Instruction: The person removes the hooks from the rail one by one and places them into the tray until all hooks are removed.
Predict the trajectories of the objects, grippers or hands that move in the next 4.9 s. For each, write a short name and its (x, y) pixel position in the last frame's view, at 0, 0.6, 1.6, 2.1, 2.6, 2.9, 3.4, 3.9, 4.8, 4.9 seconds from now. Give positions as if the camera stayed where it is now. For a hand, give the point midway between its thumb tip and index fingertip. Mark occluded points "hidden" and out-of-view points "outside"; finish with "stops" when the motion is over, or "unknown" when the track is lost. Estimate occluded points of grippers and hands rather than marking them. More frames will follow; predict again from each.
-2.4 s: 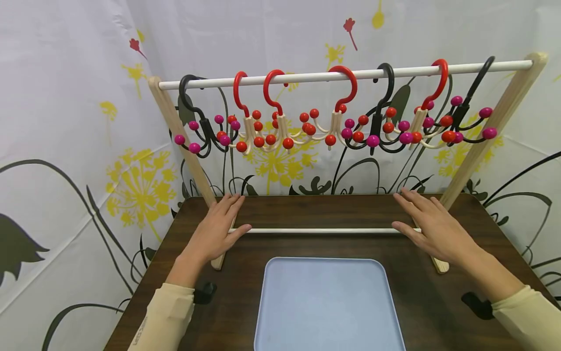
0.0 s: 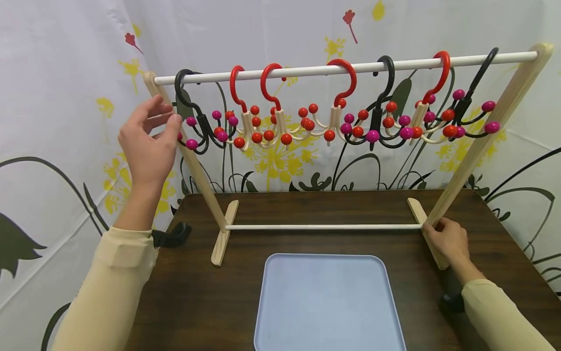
black hook with magenta balls: (203, 124) (204, 124) (205, 124) (196, 115) (180, 111) (172, 123) (194, 184) (268, 243) (340, 272) (346, 276)
left hand: (163, 106) (186, 106) (192, 107) (182, 98) (164, 91) (155, 105) (180, 168) (257, 229) (330, 261) (336, 263)

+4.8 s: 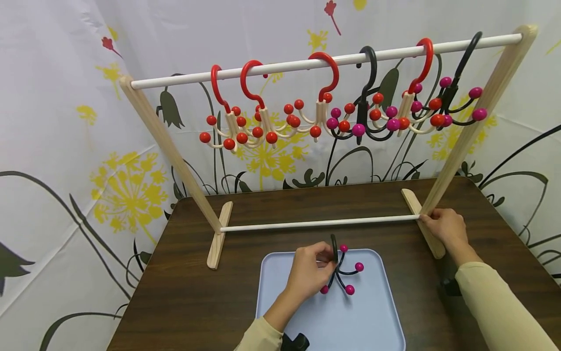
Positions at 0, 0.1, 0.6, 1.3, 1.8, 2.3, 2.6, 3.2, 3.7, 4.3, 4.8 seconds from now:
black hook with magenta balls: (337, 268) (343, 272) (359, 270) (365, 269) (366, 269) (364, 264) stops
red and cream hook with red balls: (231, 125) (231, 125) (231, 125) (231, 125) (231, 125) (231, 125) (231, 125) (231, 125) (231, 122) (220, 120) (202, 113)
left hand: (324, 258) (330, 260) (348, 260) (353, 258) (354, 258) (318, 243) (257, 201) (205, 115) (226, 113) (213, 107) (193, 100)

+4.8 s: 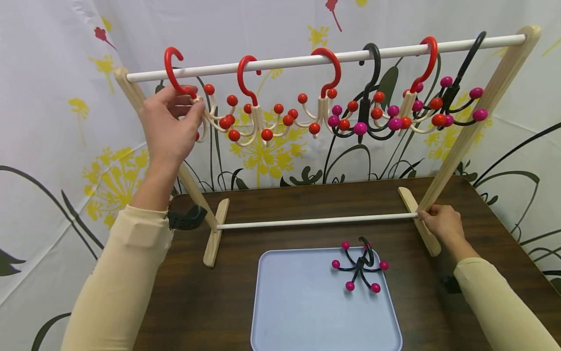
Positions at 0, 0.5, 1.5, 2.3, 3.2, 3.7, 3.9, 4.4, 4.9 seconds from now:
red and cream hook with red balls: (201, 109) (183, 116) (280, 254) (330, 322) (365, 328) (373, 322) stops
left hand: (191, 96) (173, 103) (273, 244) (324, 313) (360, 320) (368, 316) (369, 313) (370, 311) (343, 287)

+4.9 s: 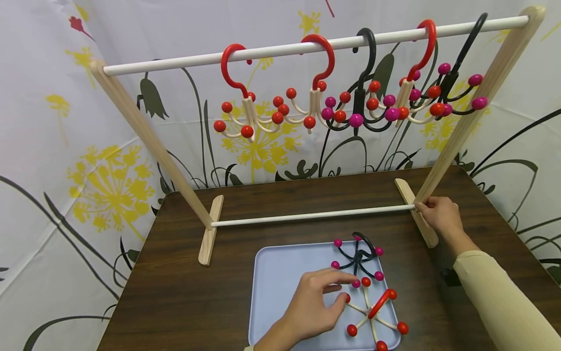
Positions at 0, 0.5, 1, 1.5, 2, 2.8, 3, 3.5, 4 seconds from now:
red and cream hook with red balls: (249, 109) (249, 109) (249, 109) (250, 108) (250, 108) (231, 102) (231, 115) (259, 179) (298, 235)
left hand: (340, 284) (238, 181) (217, 94) (241, 103) (241, 104) (222, 100) (224, 113) (249, 177) (289, 233)

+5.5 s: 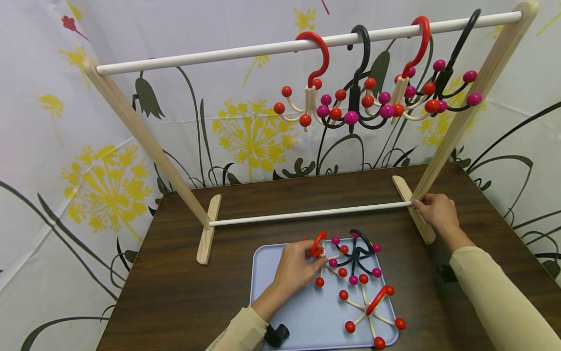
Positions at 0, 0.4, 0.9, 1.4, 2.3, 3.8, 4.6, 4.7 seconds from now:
left hand: (313, 255) (316, 255) (317, 255) (316, 253) (293, 229) (299, 92) (298, 89) (295, 87)

